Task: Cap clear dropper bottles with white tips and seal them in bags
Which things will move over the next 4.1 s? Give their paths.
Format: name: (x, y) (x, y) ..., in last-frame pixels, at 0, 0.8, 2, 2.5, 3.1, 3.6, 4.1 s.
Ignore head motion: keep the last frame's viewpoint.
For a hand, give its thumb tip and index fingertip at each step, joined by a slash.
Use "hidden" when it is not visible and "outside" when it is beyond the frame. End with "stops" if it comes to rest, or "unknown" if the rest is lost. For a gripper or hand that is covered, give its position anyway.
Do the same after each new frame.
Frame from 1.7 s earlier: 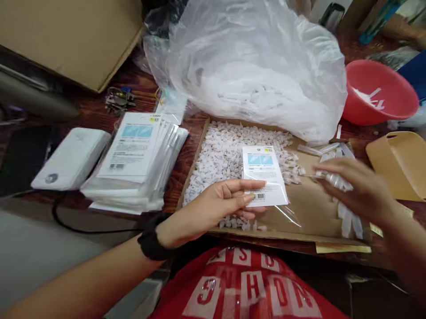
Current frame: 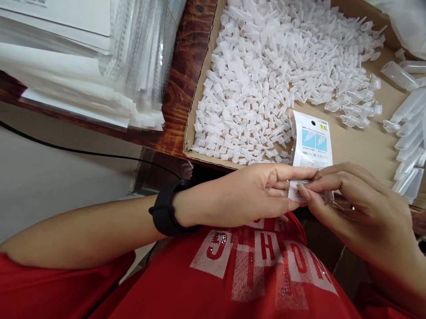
clear retail bag with printed card: (311, 155) (311, 156) (310, 156) (315, 153) (319, 160) (307, 159) (354, 215)
left hand: (309, 208)/(328, 178) (304, 203)/(317, 166) (313, 197)/(320, 163) (299, 195)/(319, 162) (291, 214)/(346, 181) (272, 228)/(338, 210) (413, 235)/(371, 215)
right hand: (307, 191)/(308, 195) (302, 191)/(307, 196) (298, 187)/(305, 195) (333, 211)/(342, 204) (355, 206)/(358, 225) (349, 215)/(358, 227) (368, 243)/(368, 246)

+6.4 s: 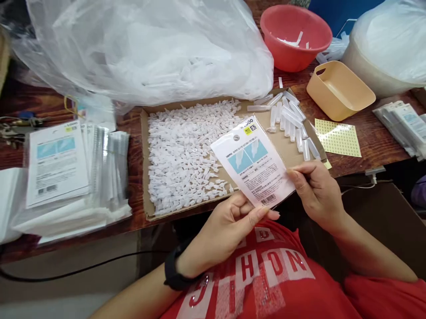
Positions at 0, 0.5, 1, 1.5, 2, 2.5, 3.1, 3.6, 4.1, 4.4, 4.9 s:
clear dropper bottle: hidden hidden hidden hidden (175, 99) (184, 161) (220, 182) (226, 187) (224, 126) (220, 134) (213, 150)
clear dropper bottle: (258, 108) (258, 108) (258, 108) (258, 108) (258, 108) (258, 108) (258, 108) (258, 108) (258, 108) (256, 105) (252, 98)
white dropper tip: hidden hidden hidden hidden hidden (225, 157) (237, 173) (236, 181) hidden hidden hidden
left hand: (269, 206)/(271, 198) (268, 248)/(274, 220) (193, 148)/(201, 155) (173, 82)/(175, 79) (189, 102)/(198, 101) (190, 155)/(196, 154) (220, 181)/(232, 176) (223, 189)/(238, 184) (224, 126)/(228, 128) (249, 103)/(257, 104) (246, 108)/(251, 99)

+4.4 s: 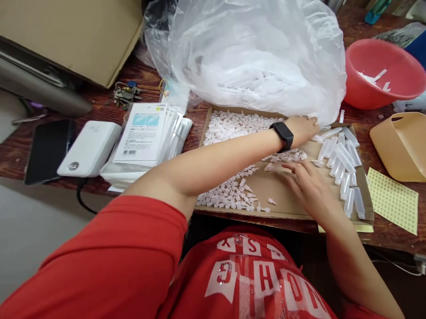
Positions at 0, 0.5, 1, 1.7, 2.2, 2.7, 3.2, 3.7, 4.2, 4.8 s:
clear dropper bottle: (274, 158) (265, 172) (253, 191) (256, 203) (262, 235) (257, 250) (220, 193) (218, 190) (239, 199) (260, 236)
clear dropper bottle: (312, 135) (316, 132) (276, 185) (284, 209) (291, 238) (272, 242) (233, 183) (231, 186) (250, 200) hidden
white dropper tip: hidden hidden (256, 168) (262, 196) (273, 233) (269, 251) (241, 207) (216, 169) (247, 188) (276, 232)
white dropper tip: hidden hidden hidden (310, 204) (313, 239) (283, 238) (250, 200) (222, 168) (259, 193) hidden
left hand: (306, 131)/(312, 133) (308, 140)/(313, 131) (274, 190)/(281, 192) (277, 210)/(288, 207) (283, 240)/(289, 242) (270, 248)/(271, 251) (235, 172)/(240, 183) (234, 178)/(241, 177) (257, 201)/(264, 214) (271, 245)/(258, 247)
right hand: (283, 177)/(279, 168) (272, 202)/(264, 198) (276, 200)/(270, 194) (304, 208)/(317, 208) (318, 251)/(319, 263) (287, 245)/(281, 241) (285, 194)/(282, 186) (281, 192)/(277, 186) (274, 175)/(265, 166) (266, 243)/(268, 229)

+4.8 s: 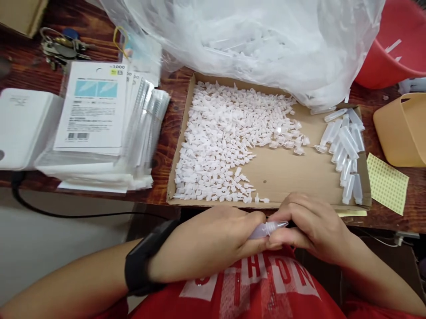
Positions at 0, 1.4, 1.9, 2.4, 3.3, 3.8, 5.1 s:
clear dropper bottle: (260, 231) (253, 197) (255, 204) (261, 218) (262, 241) (254, 220) (184, 27)
clear dropper bottle: hidden (268, 200) (277, 204) (276, 211) (273, 226) (264, 207) (199, 29)
clear dropper bottle: (328, 134) (323, 131) (308, 130) stops
white dropper tip: (278, 226) (265, 184) (276, 197) (285, 216) (286, 248) (275, 223) hidden
white dropper tip: hidden (279, 191) (290, 202) (290, 210) (291, 226) (280, 206) hidden
clear pointed cap: (277, 226) (263, 187) (273, 198) (282, 217) (282, 246) (271, 222) hidden
clear pointed cap: hidden (308, 146) (304, 206) (292, 213) (289, 226) (277, 206) hidden
left hand: (274, 242)/(258, 242) (281, 206)/(278, 211) (283, 223)/(271, 218) (269, 225)/(277, 211) (264, 226)/(273, 216) (249, 208)/(267, 197) (183, 7)/(211, 2)
right hand: (271, 244)/(271, 225) (316, 156)/(309, 145) (300, 212)/(305, 207) (289, 224)/(291, 219) (286, 232)/(287, 231) (283, 212)/(286, 228) (288, 192)/(268, 178)

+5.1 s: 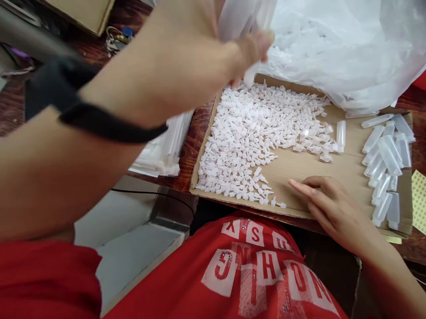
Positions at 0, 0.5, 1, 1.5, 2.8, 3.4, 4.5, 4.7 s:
clear dropper bottle: (233, 18) (270, 206) (274, 219) (275, 217) (271, 188) (272, 205) (276, 235) (275, 235)
clear dropper bottle: (248, 19) (275, 188) (281, 204) (282, 204) (278, 173) (281, 189) (286, 224) (286, 224)
clear dropper bottle: (260, 43) (294, 182) (297, 197) (297, 195) (290, 180) (295, 189) (300, 216) (299, 216)
white dropper tip: hidden (297, 221) (301, 245) (302, 245) hidden hidden (296, 259) (296, 259)
white dropper tip: hidden (293, 189) (297, 217) (298, 218) hidden hidden (304, 241) (303, 241)
clear pointed cap: hidden (293, 218) (297, 241) (297, 240) (276, 181) (279, 202) (292, 253) (292, 253)
clear pointed cap: hidden (289, 189) (294, 214) (294, 214) hidden hidden (300, 237) (300, 237)
left hand: outside (293, 203)/(301, 190) (286, 202)/(302, 193) (288, 197)/(301, 193) (314, 196)/(302, 199) (314, 209)/(313, 204) (279, 207)/(310, 200) (280, 208)/(308, 197)
right hand: (309, 200)/(290, 183) (318, 213)/(300, 193) (318, 218)/(297, 196) (319, 220)/(300, 196) (309, 201)/(318, 204) (312, 205)/(317, 210) (307, 228)/(313, 235) (307, 229)/(312, 235)

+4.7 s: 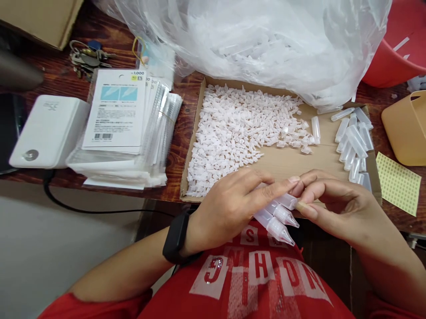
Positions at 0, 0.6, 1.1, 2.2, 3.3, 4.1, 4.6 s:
clear dropper bottle: (268, 222) (267, 219) (266, 217) (267, 221) (265, 222) (267, 224) (251, 172)
clear dropper bottle: (276, 210) (275, 207) (274, 207) (276, 211) (275, 214) (279, 217) (261, 167)
clear dropper bottle: (286, 201) (285, 198) (284, 197) (286, 201) (287, 205) (290, 210) (319, 181)
white dropper tip: (288, 238) (286, 232) (284, 232) (286, 237) (283, 239) (282, 239) (250, 154)
white dropper tip: (292, 222) (290, 217) (289, 217) (292, 222) (292, 225) (292, 229) (261, 151)
clear pointed cap: (284, 234) (282, 230) (280, 228) (282, 234) (279, 235) (279, 235) (251, 158)
clear pointed cap: (289, 219) (287, 214) (286, 215) (289, 219) (288, 222) (289, 225) (261, 155)
left hand: (269, 197)/(292, 183) (266, 194)/(287, 183) (261, 193)/(289, 181) (267, 198)/(290, 183) (268, 203)/(302, 189) (273, 208)/(309, 194) (285, 177)/(293, 167)
right hand: (294, 210)/(299, 215) (290, 203)/(297, 210) (292, 202)/(295, 204) (292, 209)/(294, 211) (306, 205)/(306, 197) (307, 217)/(297, 213) (329, 187)/(335, 176)

